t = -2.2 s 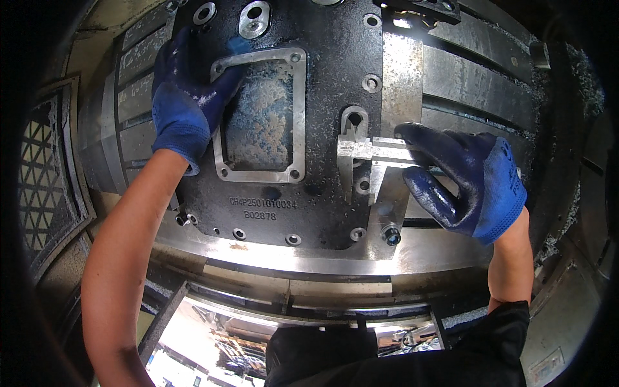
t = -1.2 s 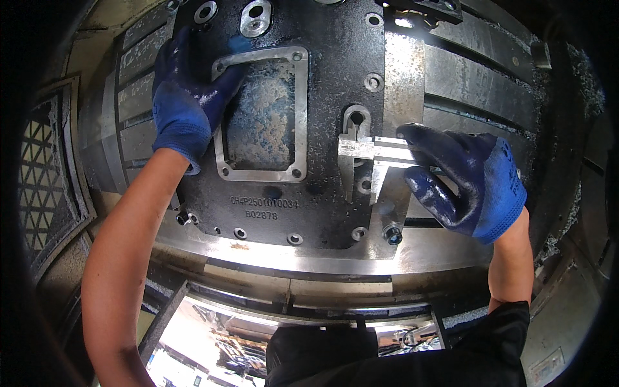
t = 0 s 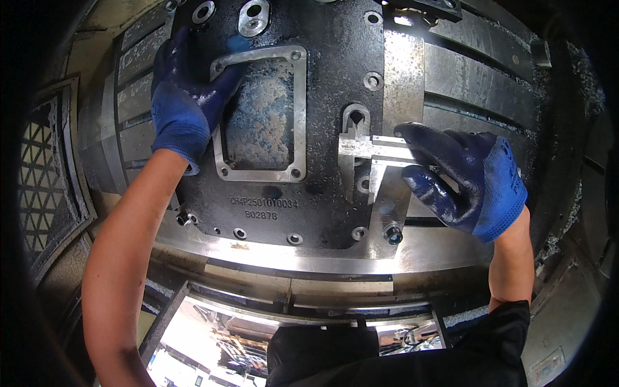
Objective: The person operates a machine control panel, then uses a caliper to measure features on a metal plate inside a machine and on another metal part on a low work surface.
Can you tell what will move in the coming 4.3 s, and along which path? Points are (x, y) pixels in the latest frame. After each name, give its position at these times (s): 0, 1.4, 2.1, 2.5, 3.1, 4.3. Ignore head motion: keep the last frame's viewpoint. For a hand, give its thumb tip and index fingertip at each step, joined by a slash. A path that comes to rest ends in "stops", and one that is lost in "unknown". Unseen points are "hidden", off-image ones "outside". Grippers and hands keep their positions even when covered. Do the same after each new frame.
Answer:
steel vernier caliper: (390, 151) (428, 158) (320, 311) (476, 229) (455, 201) hidden
left hand: (234, 65)/(193, 24) (241, 61)/(195, 20) (226, 46)/(197, 16) (237, 25)/(223, 11) (232, 35)/(197, 4) (334, 308)/(331, 299)
right hand: (417, 179)/(407, 133) (435, 202)/(443, 152) (335, 323)/(336, 298) (460, 241)/(480, 232) (445, 218)/(461, 209) (455, 219)/(460, 212)

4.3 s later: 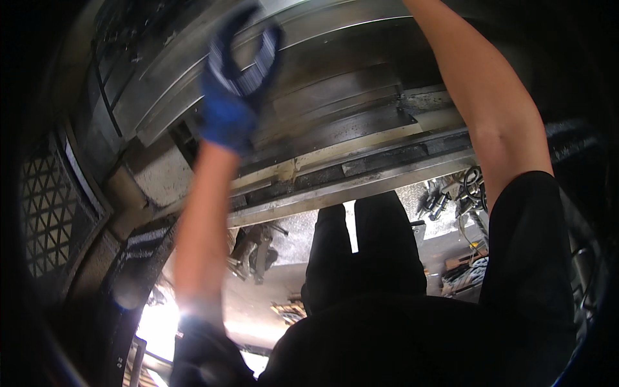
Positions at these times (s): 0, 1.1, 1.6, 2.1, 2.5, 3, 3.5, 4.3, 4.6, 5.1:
steel vernier caliper: hidden (283, 262) hidden hidden hidden hidden (277, 250) (279, 248) (255, 240) (322, 291)
left hand: (274, 40)/(251, 10) (239, 235)/(271, 201) (240, 196)/(241, 185) (248, 174)/(253, 176) (247, 175)/(253, 178) (258, 195)/(264, 194) (275, 219)/(281, 219) (284, 222)/(289, 220) (268, 236)/(274, 226) (313, 305)/(345, 263)
right hand: outside (361, 293)/(364, 271) (512, 271)/(511, 250) (557, 301)/(551, 293) (561, 298)/(554, 282) (566, 294)/(562, 279) (566, 284)/(564, 267) (571, 282)/(568, 268) (522, 273)/(523, 262) (346, 315)/(352, 295)

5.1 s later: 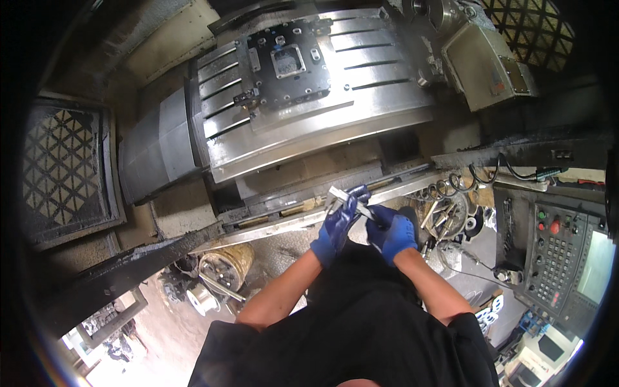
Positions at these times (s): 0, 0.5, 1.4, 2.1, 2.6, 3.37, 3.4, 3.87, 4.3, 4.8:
steel vernier caliper: (354, 203) (441, 53) (340, 85) (342, 76) (340, 78) (333, 71) stops
left hand: (353, 197)/(363, 189) (313, 168)/(322, 161) (328, 102)/(325, 99) (336, 93)/(337, 94) (324, 81)/(325, 80) (324, 77)/(327, 79) (324, 78)/(326, 80) (320, 84)/(318, 82) (324, 91)/(319, 85) (321, 80)/(321, 79)
right hand: (368, 223)/(369, 211) (449, 78)/(448, 74) (348, 86)/(337, 75) (350, 73)/(340, 64) (352, 80)/(341, 75) (346, 70)/(335, 63) stops

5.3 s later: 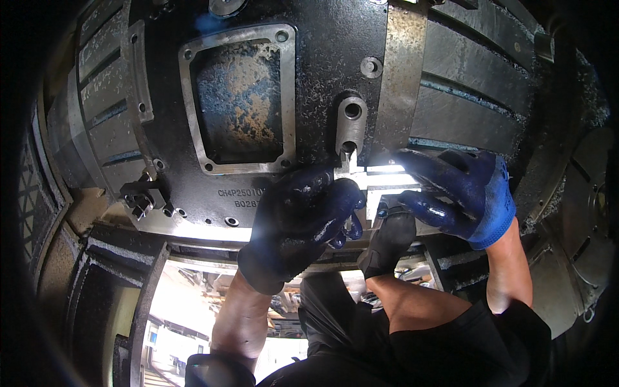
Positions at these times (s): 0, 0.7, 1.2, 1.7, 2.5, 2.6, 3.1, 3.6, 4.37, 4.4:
left hand: (342, 216)/(336, 175) (341, 196)/(344, 185) (346, 205)/(348, 176) (350, 200)/(349, 184) (350, 200)/(353, 188) (349, 200)/(352, 188) (341, 216)/(339, 178) (329, 226)/(321, 168) (336, 222)/(326, 170) (336, 223)/(326, 170)

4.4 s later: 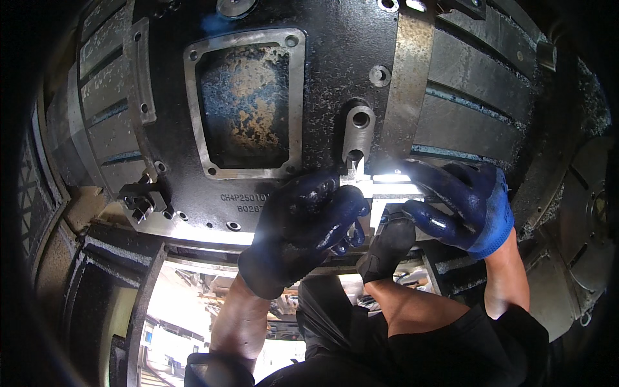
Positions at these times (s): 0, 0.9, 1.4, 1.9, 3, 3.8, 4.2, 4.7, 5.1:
left hand: (339, 229)/(330, 176) (341, 229)/(335, 177) (344, 224)/(336, 175) (337, 232)/(329, 174) (336, 216)/(334, 179) (337, 222)/(331, 176) (336, 224)/(333, 176) (337, 218)/(335, 175) (337, 216)/(334, 176)

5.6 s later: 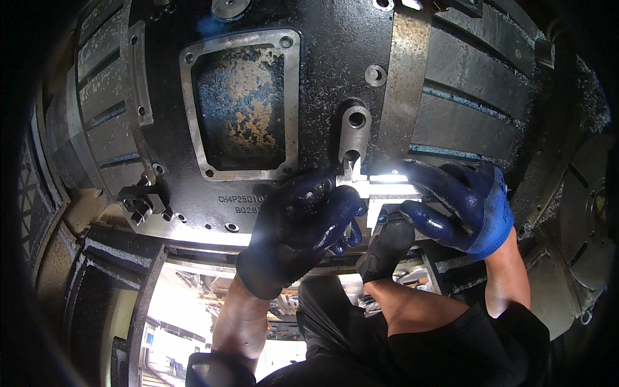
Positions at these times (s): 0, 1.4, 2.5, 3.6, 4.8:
left hand: (331, 233)/(325, 174) (339, 211)/(336, 176) (334, 216)/(334, 178) (334, 213)/(332, 174) (336, 210)/(333, 175)

